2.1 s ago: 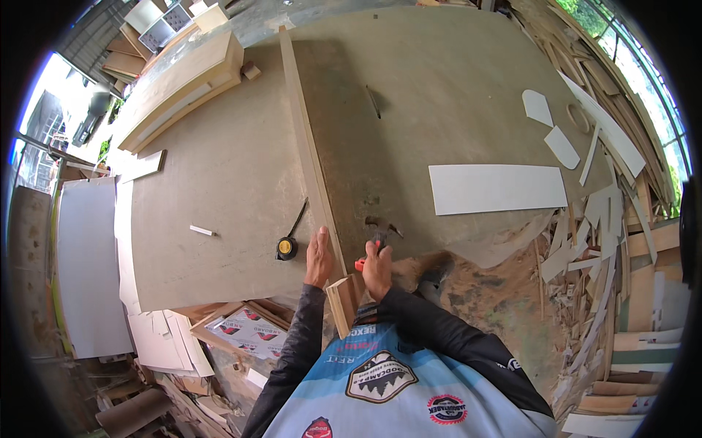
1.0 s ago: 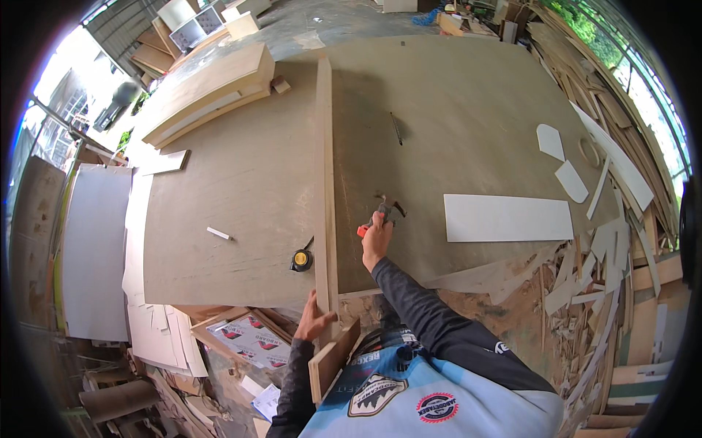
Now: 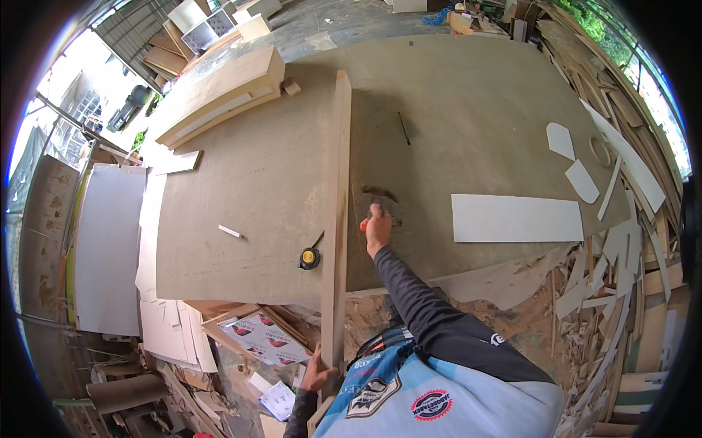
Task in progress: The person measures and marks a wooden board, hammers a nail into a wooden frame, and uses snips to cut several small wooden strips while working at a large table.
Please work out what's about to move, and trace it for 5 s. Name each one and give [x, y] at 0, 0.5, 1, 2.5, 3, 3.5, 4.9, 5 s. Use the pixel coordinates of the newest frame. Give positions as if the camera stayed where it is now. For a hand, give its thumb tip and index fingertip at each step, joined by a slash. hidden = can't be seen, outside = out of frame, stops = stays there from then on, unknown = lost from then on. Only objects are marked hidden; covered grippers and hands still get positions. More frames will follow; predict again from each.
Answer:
claw hammer with red and black handle: [375, 206] [379, 178] [362, 179] [523, 171] stops
long wooden frame with speckled white panel: [336, 219] [347, 232] [336, 233] [378, 174] [380, 159] stops
black and yellow tape measure: [309, 258] [309, 258] [309, 258] [309, 258] [309, 258] [309, 258] [451, 154] [450, 147]
left hand: [336, 372]/[328, 345] [342, 403]/[339, 378] [338, 404]/[335, 380] [419, 267]/[402, 248] [416, 255]/[400, 235] [397, 241]/[382, 228] [408, 160]/[403, 155] [401, 156]/[391, 150]
right hand: [374, 202]/[370, 210] [378, 176]/[378, 183] [366, 174]/[366, 185] [521, 170]/[520, 179] [501, 237]/[504, 205] [499, 247]/[502, 203] [443, 157]/[441, 153] [444, 149]/[441, 147]

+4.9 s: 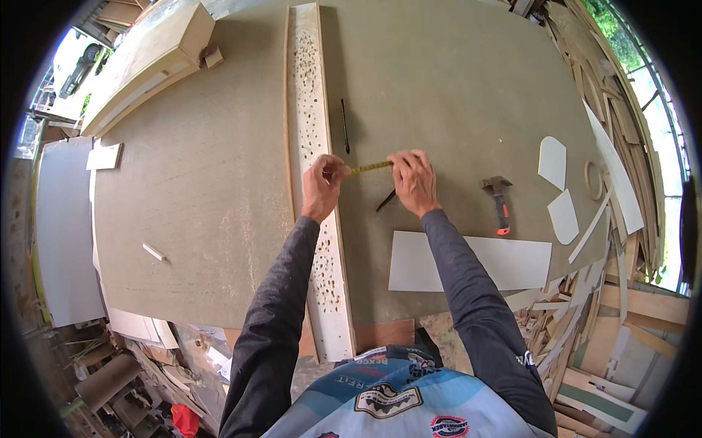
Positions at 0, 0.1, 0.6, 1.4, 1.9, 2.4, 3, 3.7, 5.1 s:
black and yellow tape measure: [404, 165] [404, 154] [398, 137] [398, 136] [397, 136] [398, 136] [397, 137] [395, 137] [269, 253]
left hand: [343, 171]/[338, 163] [335, 164]/[322, 154] [349, 255]/[294, 229] [345, 256]/[305, 225] [346, 255]/[304, 224] [345, 253]/[304, 224] [344, 252]/[304, 224] [344, 248]/[303, 224] [354, 233]/[310, 211]
right hand: [392, 168]/[390, 162] [395, 155]/[393, 150] [387, 139]/[386, 138] [386, 139]/[385, 136] [385, 140]/[386, 138] [386, 139]/[386, 137] [385, 141]/[385, 139] [384, 141]/[384, 137] [483, 198]/[491, 201]

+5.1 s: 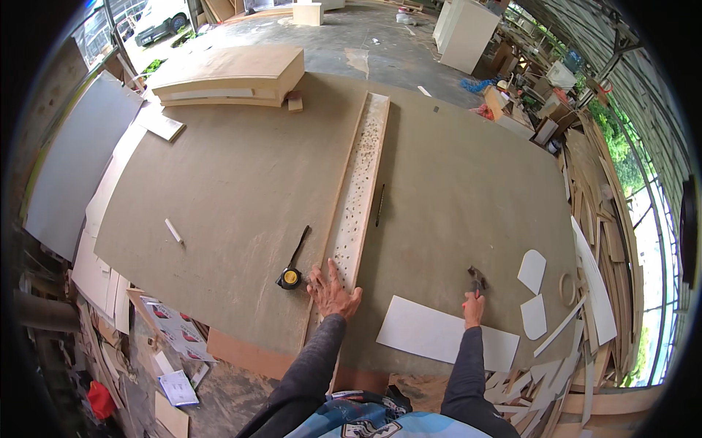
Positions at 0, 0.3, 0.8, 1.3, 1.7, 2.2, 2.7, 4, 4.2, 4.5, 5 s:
claw hammer with red and black handle: [477, 288] [378, 247] [361, 205] [366, 211] [365, 165] [373, 143] [370, 140] [330, 342] [332, 333] [328, 340] [235, 300]
right hand: [465, 292]/[471, 296] [377, 258]/[386, 255] [361, 220]/[371, 218] [357, 226]/[368, 223] [360, 173]/[370, 177] [368, 151]/[375, 157] [363, 149]/[372, 153] [333, 341]/[343, 335] [330, 340]/[340, 334] [324, 345]/[334, 338] [342, 339]/[348, 331]

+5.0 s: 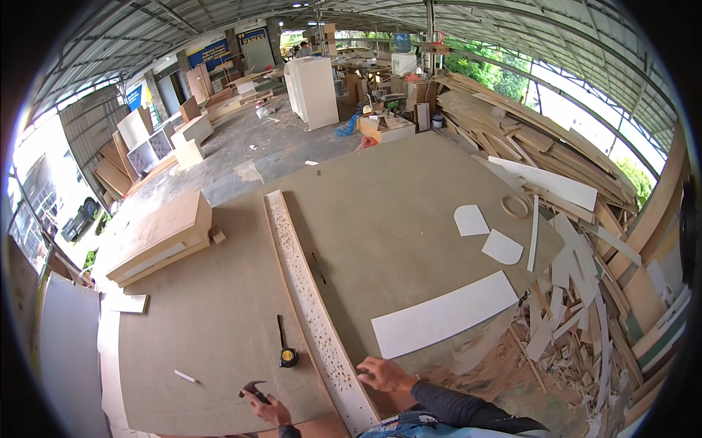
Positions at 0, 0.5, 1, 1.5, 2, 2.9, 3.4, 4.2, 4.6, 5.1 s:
white rectangular panel: [448, 315] [448, 315] [445, 318] [448, 316] [438, 324] [429, 325] [429, 327] [419, 329] [415, 329] [411, 329]
left hand: [268, 398]/[243, 390] [305, 383]/[282, 374] [425, 356]/[412, 313] [426, 355]/[415, 313] [421, 365]/[402, 329] [412, 368]/[399, 336] [407, 370]/[393, 337] [396, 372]/[381, 336] [391, 371]/[377, 335] [387, 369]/[374, 334]
right hand: [360, 377]/[361, 369] [461, 325]/[461, 324] [541, 283]/[539, 286] [534, 273]/[529, 281] [536, 271]/[531, 279] stops

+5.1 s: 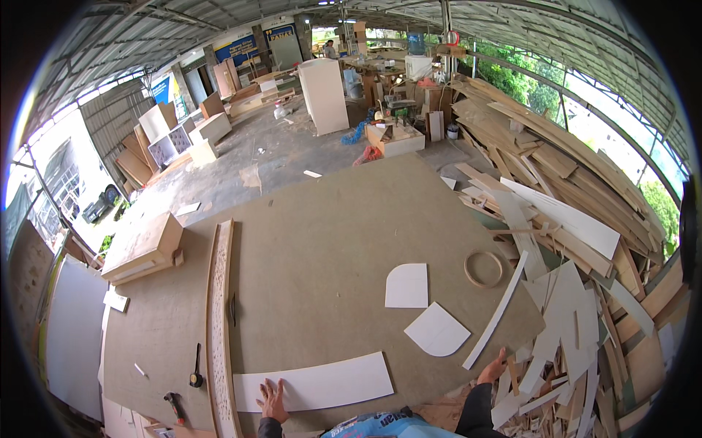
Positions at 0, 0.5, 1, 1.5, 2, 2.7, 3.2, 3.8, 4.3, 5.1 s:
left hand: [286, 414]/[280, 380] [282, 412]/[277, 378] [281, 411]/[276, 377] [280, 407]/[276, 374] [278, 404]/[274, 372] stops

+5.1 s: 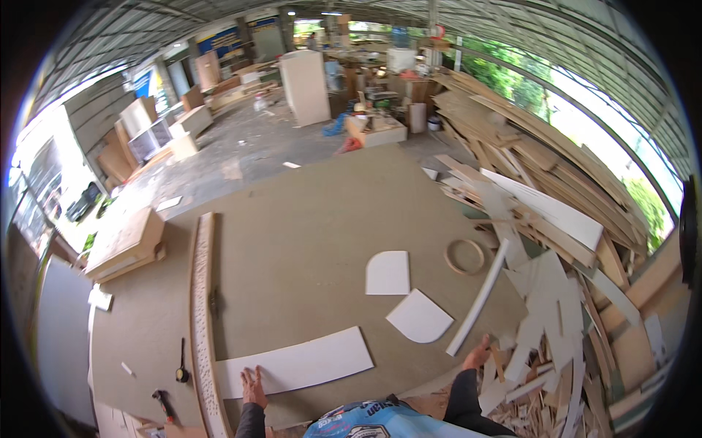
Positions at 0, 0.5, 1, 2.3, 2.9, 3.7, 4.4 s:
right hand: [491, 335]/[489, 343] [490, 336]/[487, 344] [491, 337]/[489, 343] [491, 337]/[488, 343] [492, 335]/[490, 342] [495, 331]/[491, 337] [498, 335]/[505, 344]

